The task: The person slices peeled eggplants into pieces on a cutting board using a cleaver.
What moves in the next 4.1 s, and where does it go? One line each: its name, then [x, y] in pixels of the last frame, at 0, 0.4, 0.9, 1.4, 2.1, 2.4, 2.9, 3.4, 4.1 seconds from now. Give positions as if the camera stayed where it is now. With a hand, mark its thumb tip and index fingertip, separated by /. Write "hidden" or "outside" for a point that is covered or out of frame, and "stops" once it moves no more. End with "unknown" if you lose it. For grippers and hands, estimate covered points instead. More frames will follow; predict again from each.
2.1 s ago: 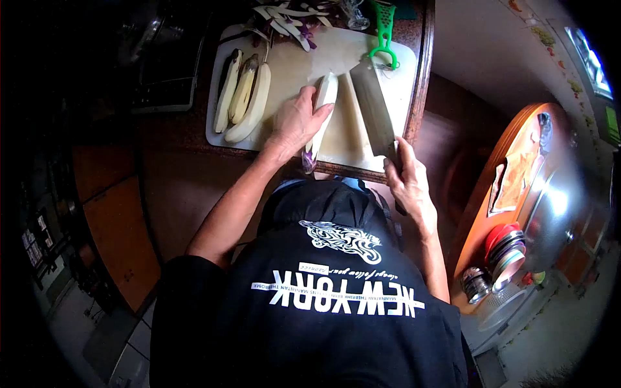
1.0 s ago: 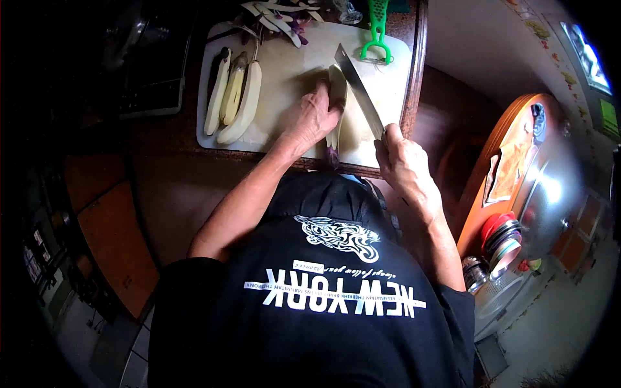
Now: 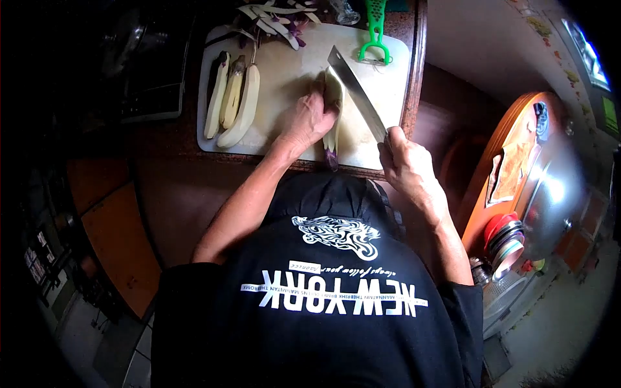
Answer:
steel cleaver: [357, 93] [344, 87] [344, 86] [338, 101] [337, 103] [324, 97] [338, 98] [322, 100] [321, 102]
peeled eggplant with purple stem: [333, 116] [333, 116] [325, 119] [323, 124] [320, 125] stops
left hand: [335, 102]/[324, 94] [332, 106]/[319, 98] [324, 103]/[307, 92] [314, 107]/[304, 102] [313, 104]/[302, 103] [309, 110]/[300, 103] [315, 112]/[302, 102] [312, 112]/[300, 104] [311, 113]/[300, 110]
right hand: [383, 147]/[392, 145] [368, 137]/[374, 135] [365, 134]/[374, 132] [367, 154]/[375, 150] [367, 158]/[376, 154] [357, 148]/[361, 145] [360, 149]/[371, 147] [340, 149]/[349, 147] [348, 150]/[356, 146]

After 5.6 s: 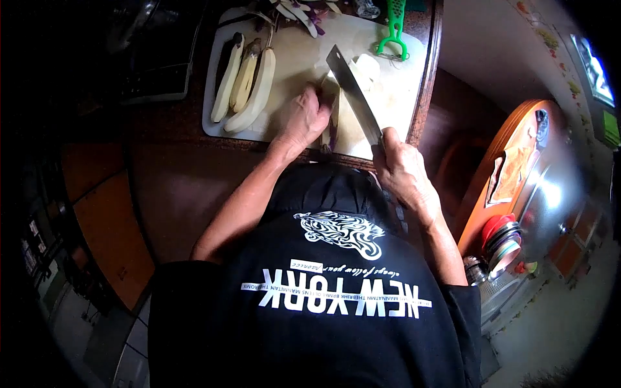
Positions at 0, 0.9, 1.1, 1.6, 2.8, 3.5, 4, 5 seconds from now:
steel cleaver: [354, 94] [342, 92] [350, 94] [331, 93] [346, 92] [343, 96] stops
right hand: [378, 148]/[387, 145] [364, 138]/[373, 137] [378, 151]/[385, 146] [364, 140]/[368, 138] [371, 147]/[380, 144] [372, 149]/[379, 146] [375, 149]/[383, 145] [378, 150]/[385, 146]

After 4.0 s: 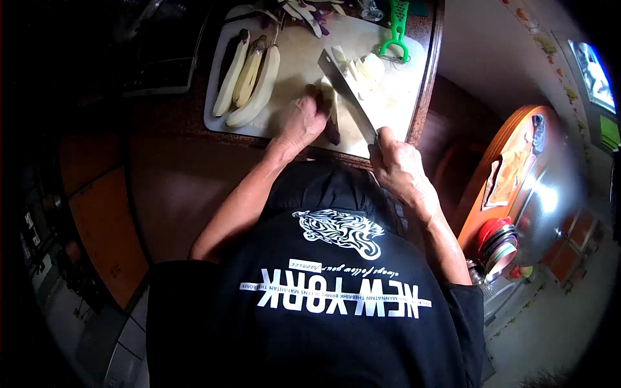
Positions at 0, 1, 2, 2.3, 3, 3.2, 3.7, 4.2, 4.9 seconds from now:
steel cleaver: [347, 95] [347, 96] [345, 94] [336, 90] [344, 98] [342, 98] [345, 100] [334, 97] [349, 95]
left hand: [324, 106]/[316, 101] [327, 114]/[317, 109] [326, 107]/[321, 100] [325, 109]/[313, 106] [335, 113]/[324, 111] [330, 116]/[321, 107] [335, 114]/[325, 107] [330, 116]/[314, 113] [329, 121]/[315, 118]
right hand: [377, 147]/[384, 143] [379, 148]/[386, 144] [374, 143]/[384, 141] [367, 137]/[372, 134] [376, 147]/[385, 143] [373, 145]/[381, 140] [377, 150]/[385, 147] [365, 137]/[372, 133] [378, 143]/[386, 141]

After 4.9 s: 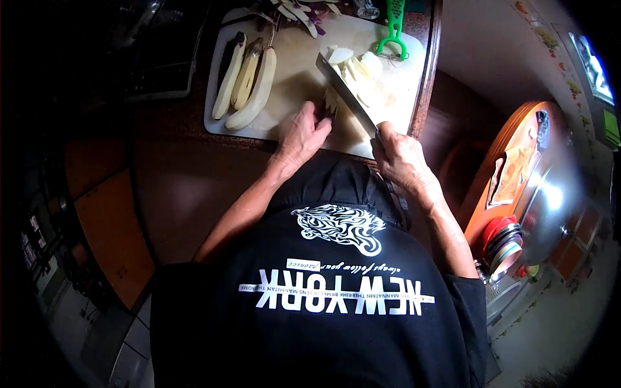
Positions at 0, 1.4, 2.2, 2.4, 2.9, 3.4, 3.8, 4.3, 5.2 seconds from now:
steel cleaver: [345, 94] [357, 99] [344, 107] [342, 105] [328, 97] [368, 78] [345, 105] [337, 101] [343, 102]
left hand: [327, 121]/[313, 118] [324, 116]/[310, 106] [329, 111]/[319, 108] [328, 112]/[320, 108] [321, 117]/[309, 111] [328, 116]/[320, 107] [327, 113]/[318, 102] [324, 114]/[316, 106] [326, 112]/[322, 106]
right hand: [376, 142]/[385, 139] [376, 156]/[382, 147] [369, 159]/[377, 154] [369, 159]/[375, 156] [359, 144]/[364, 143] [381, 133]/[389, 130] [374, 158]/[382, 153] [365, 146]/[373, 143] [376, 157]/[384, 152]

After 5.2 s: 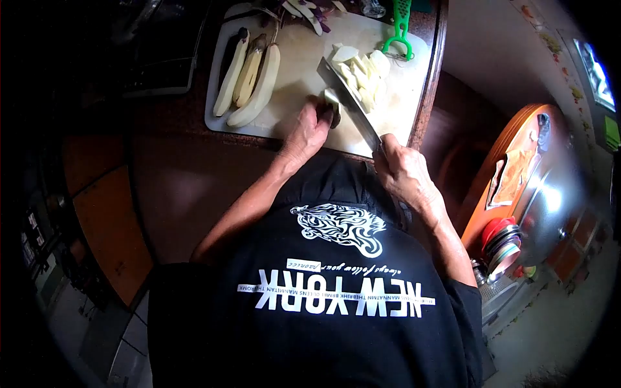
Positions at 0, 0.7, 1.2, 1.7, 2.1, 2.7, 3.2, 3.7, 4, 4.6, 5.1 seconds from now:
steel cleaver: [348, 102] [339, 97] [351, 107] [351, 101] [348, 103] [348, 93] [335, 101] [360, 92] [382, 90] [380, 94] [353, 103]
peeled eggplant with purple stem: [331, 108] [331, 107] [335, 111] [332, 104] [332, 107] [330, 108] [329, 109] [322, 108] [306, 67] outside hidden
left hand: [330, 111]/[326, 105] [325, 119]/[315, 113] [341, 115]/[332, 112] [334, 118]/[320, 112] [336, 110]/[326, 108] [329, 117]/[321, 112] [326, 118]/[320, 113] [316, 118]/[320, 104] [300, 78]/[303, 65] outside [258, 70]/[251, 63]
right hand: [380, 157]/[388, 153] [370, 141]/[377, 138] [383, 162]/[389, 157] [378, 155]/[385, 151] [382, 155]/[387, 150] [374, 142]/[383, 141] [369, 147]/[374, 145] [383, 144]/[390, 139] [393, 146]/[399, 140] [393, 153]/[397, 140] [387, 147]/[395, 143]

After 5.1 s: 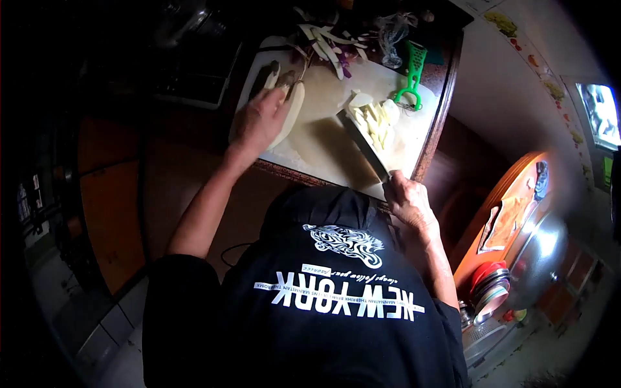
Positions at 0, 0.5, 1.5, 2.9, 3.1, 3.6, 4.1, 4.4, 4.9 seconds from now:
steel cleaver: [364, 145] [364, 144] [348, 150] [397, 113] [427, 127] [346, 160] [365, 129] [332, 110] [319, 78]
curved peeled eggplant: [290, 114] [302, 116] [309, 152] [325, 128] [327, 73] [283, 121] [288, 123] [301, 114] [307, 101]
left hand: [286, 104]/[280, 97] [290, 133]/[288, 108] [297, 168]/[305, 153] [331, 131]/[326, 112] [331, 74]/[332, 63] [257, 137]/[304, 98] [283, 98]/[315, 107] [290, 88]/[306, 81] [295, 68]/[310, 65]
right hand: [388, 188]/[395, 185] [382, 186]/[389, 181] [375, 194]/[383, 192] [397, 168]/[400, 166] [415, 180]/[418, 177] [379, 196]/[387, 192] [384, 184]/[389, 175] [370, 167]/[372, 159] [363, 126]/[363, 122]

